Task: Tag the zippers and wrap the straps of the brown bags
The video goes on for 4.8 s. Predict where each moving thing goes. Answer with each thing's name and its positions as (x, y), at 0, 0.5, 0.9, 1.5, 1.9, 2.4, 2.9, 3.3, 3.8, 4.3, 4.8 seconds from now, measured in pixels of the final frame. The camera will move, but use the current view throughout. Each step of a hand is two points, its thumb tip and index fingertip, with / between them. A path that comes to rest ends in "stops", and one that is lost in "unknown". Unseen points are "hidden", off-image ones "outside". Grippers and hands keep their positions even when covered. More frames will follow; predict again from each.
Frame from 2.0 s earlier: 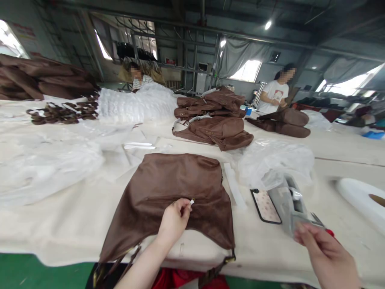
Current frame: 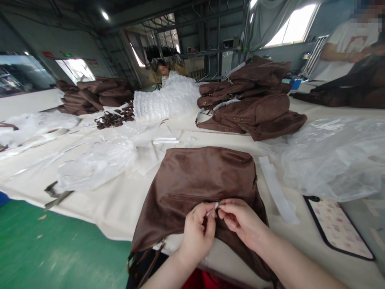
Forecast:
small white zipper tag: (215, 206) (215, 207) (212, 211) (210, 209) (216, 212) (225, 208) (225, 201) (224, 196) hidden hidden hidden
left hand: (212, 215)/(218, 208) (215, 210)/(217, 217) (209, 213)/(216, 206) (208, 214)/(209, 206) (211, 217)/(213, 208) (217, 202)/(217, 200) (222, 198)/(221, 198) (225, 199)/(224, 195) (218, 192)/(220, 188) (204, 214)/(195, 175) (201, 217)/(193, 178)
right hand: (218, 207)/(219, 213) (219, 207)/(220, 215) (214, 210)/(218, 221) (212, 208)/(212, 218) (216, 213)/(212, 219) (228, 212)/(230, 221) (232, 202)/(234, 208) (234, 197)/(236, 202) (230, 206)/(228, 211) (223, 201)/(223, 203) (222, 201)/(222, 203)

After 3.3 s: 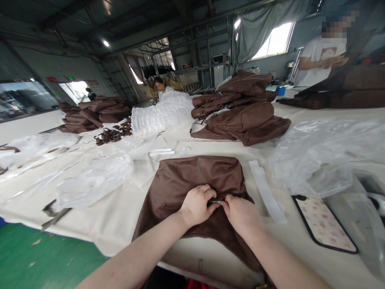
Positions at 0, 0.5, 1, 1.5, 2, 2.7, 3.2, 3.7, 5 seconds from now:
brown leather bag: (196, 193) (197, 193) (196, 194) (195, 197) (196, 196) (198, 197) (200, 181) (201, 186) (199, 186)
left hand: (217, 205)/(215, 201) (211, 199)/(213, 195) (197, 222)/(187, 184) (195, 225)/(186, 186) (194, 225)/(186, 188) (143, 211)/(146, 211) (169, 185)/(166, 190) (166, 187)/(166, 190) (137, 227)/(138, 219)
right hand: (225, 202)/(228, 207) (222, 211)/(221, 217) (215, 207)/(215, 209) (214, 207)/(214, 209) (218, 202)/(221, 207) (229, 202)/(234, 206) (226, 208)/(224, 199) (268, 191)/(265, 193) (272, 191)/(270, 196)

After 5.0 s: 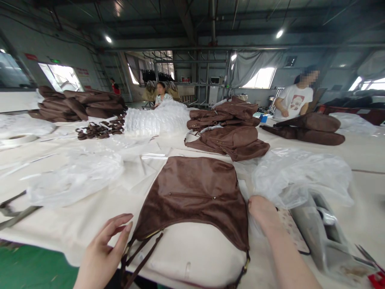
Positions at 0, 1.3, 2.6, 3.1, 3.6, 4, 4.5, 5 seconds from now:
brown leather bag: (194, 193) (203, 195) (205, 197) (206, 196) (208, 193) (213, 191) stops
long white wrapping strip: (249, 205) (97, 288) (125, 267) (160, 236) (121, 232) (136, 218) (178, 225) (111, 286)
left hand: (132, 227)/(131, 220) (150, 222)/(157, 235) (173, 220)/(168, 234) (168, 244)/(153, 248) (168, 238)/(163, 239) (182, 223)/(176, 222) (183, 229)/(172, 230) (158, 217)/(152, 227)
right hand: (254, 203)/(251, 207) (162, 239)/(167, 239) outside outside unknown

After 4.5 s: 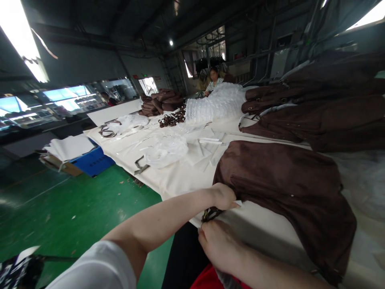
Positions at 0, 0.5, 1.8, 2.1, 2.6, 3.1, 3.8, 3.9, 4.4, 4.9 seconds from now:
brown leather bag: (282, 185) (281, 184) (255, 181) (262, 181) (265, 184) (268, 186) (270, 185) (271, 185) (272, 184) (275, 184)
long white wrapping strip: (236, 204) (192, 224) (185, 240) (178, 263) (175, 271) outside outside outside (181, 280) (189, 272)
left hand: (240, 209)/(228, 207) (220, 190)/(214, 197) (186, 237)/(183, 244) (190, 239)/(192, 249) (188, 237)/(189, 248) (181, 255)/(179, 270) (190, 254)/(186, 271) (191, 253)/(189, 270) (197, 241)/(199, 251) (207, 228)/(208, 240)
right hand: (202, 231)/(203, 243) (203, 268)/(208, 271) (194, 214)/(196, 216) (196, 213)/(197, 217) (195, 215)/(203, 228) (200, 237)/(207, 244) (211, 229)/(207, 236) (211, 231)/(209, 239) (221, 218)/(213, 218) (230, 208)/(222, 209)

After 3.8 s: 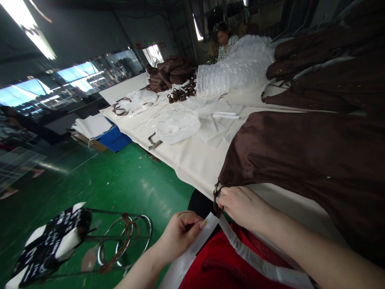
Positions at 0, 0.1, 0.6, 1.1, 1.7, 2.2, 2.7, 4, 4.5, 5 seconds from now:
brown leather bag: (307, 163) (308, 163) (310, 162) (315, 162) (316, 162) (317, 162) (314, 163) (309, 162) (300, 160) (304, 159)
long white wrapping strip: (189, 253) (190, 253) (198, 243) (205, 238) (212, 239) (214, 241) (209, 240) (206, 229) (223, 184) (213, 223)
left hand: (206, 223)/(203, 236) (207, 223)/(205, 235) (213, 212)/(215, 221) (223, 202)/(223, 212) (230, 195)/(228, 205) (230, 195)/(229, 199) (225, 197)/(223, 206) (224, 185)/(222, 194) (221, 193)/(224, 192) (217, 184)/(219, 184)
right hand: (227, 203)/(223, 209) (227, 205)/(224, 212) (239, 194)/(229, 193) (249, 185)/(239, 185) (253, 180)/(245, 182) (253, 179)/(247, 181) (240, 186)/(237, 185) (224, 187)/(230, 196) (223, 185)/(228, 195) (224, 181)/(230, 193)

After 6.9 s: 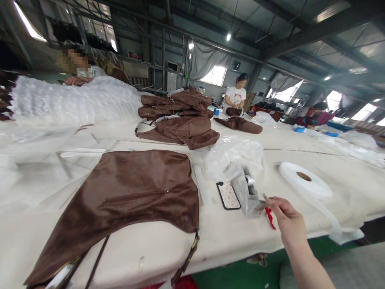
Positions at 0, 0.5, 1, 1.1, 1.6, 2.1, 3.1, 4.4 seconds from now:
brown leather bag: hidden hidden (151, 189) (151, 188) (141, 192) (146, 189) (145, 190) (151, 189)

